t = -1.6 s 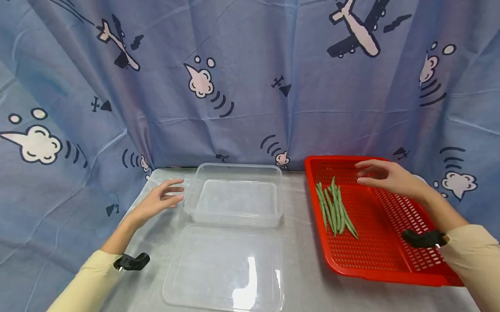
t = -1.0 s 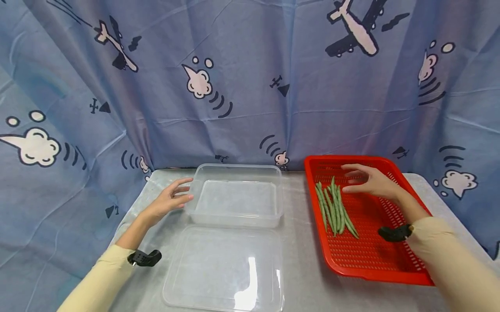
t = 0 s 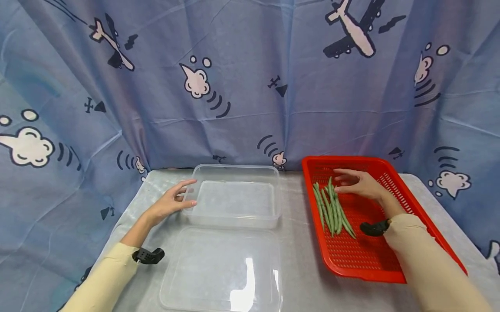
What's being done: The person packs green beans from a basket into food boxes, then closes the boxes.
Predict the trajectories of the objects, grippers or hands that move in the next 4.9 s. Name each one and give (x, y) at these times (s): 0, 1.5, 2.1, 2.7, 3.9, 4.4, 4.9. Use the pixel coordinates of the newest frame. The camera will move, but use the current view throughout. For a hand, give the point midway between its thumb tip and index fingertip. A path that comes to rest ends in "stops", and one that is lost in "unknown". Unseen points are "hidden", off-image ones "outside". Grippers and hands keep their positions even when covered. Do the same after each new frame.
green bean: (334, 204) (333, 205) (335, 200) (336, 186) (298, 164) (266, 168) (242, 183)
right hand: (344, 180) (338, 184) (339, 178) (343, 168) (306, 143) (273, 149) (249, 163)

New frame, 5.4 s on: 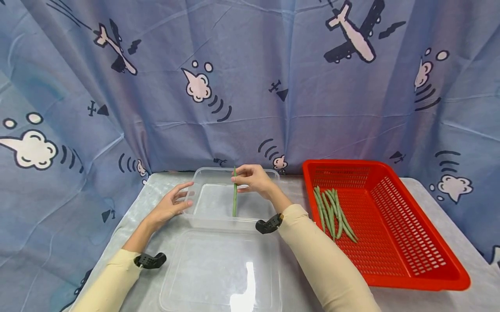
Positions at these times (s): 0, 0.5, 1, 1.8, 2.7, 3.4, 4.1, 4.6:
green bean: (235, 193) (240, 196) (244, 201) stops
right hand: (240, 178) (241, 170) (253, 158) (301, 155) (334, 171) (346, 194) stops

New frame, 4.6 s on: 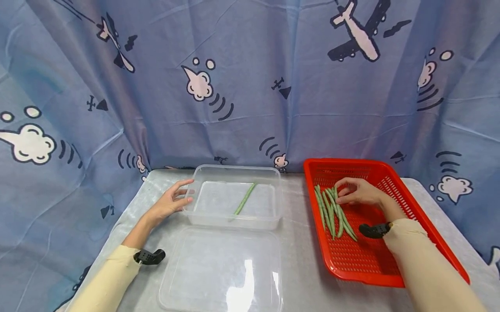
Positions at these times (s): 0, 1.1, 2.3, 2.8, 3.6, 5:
green bean: (339, 211) (339, 197) (332, 163) (304, 159) (267, 168) (232, 199)
right hand: (344, 195) (347, 178) (344, 140) (314, 138) (277, 148) (246, 173)

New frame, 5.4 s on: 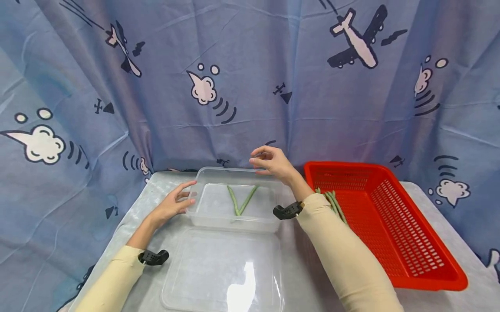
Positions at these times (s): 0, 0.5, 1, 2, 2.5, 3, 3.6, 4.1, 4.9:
green bean: hidden hidden (342, 218) (342, 218) (342, 218) (344, 219) (348, 220) (348, 211) (343, 183)
right hand: (260, 159) (297, 154) (335, 160) (345, 193) (340, 199) (341, 201) (344, 199) (347, 188) (348, 160)

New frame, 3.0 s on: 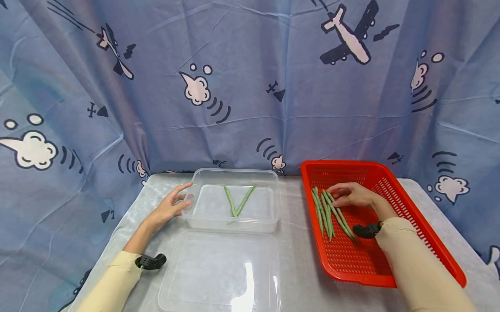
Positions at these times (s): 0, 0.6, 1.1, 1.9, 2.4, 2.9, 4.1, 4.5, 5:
green bean: (341, 216) (345, 217) (345, 208) (339, 180) (314, 173) (290, 175) (246, 190) (236, 195) (239, 203)
right hand: (338, 198) (341, 196) (343, 185) (343, 157) (319, 150) (295, 151) (252, 166) (241, 176) (247, 171)

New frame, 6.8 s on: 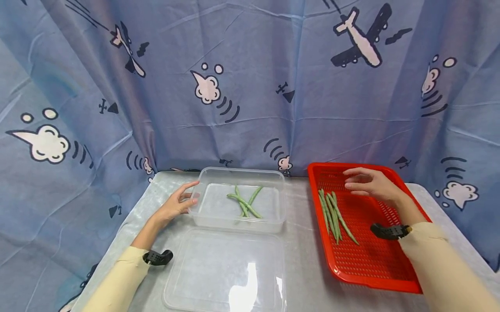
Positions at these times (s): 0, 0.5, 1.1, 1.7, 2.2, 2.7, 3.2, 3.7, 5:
green bean: (341, 220) (341, 220) (341, 220) (341, 217) (340, 207) (338, 191) (326, 181) (297, 174) (245, 192)
right hand: (354, 181) (344, 195) (340, 202) (342, 197) (344, 185) (345, 169) (336, 159) (305, 154) (253, 173)

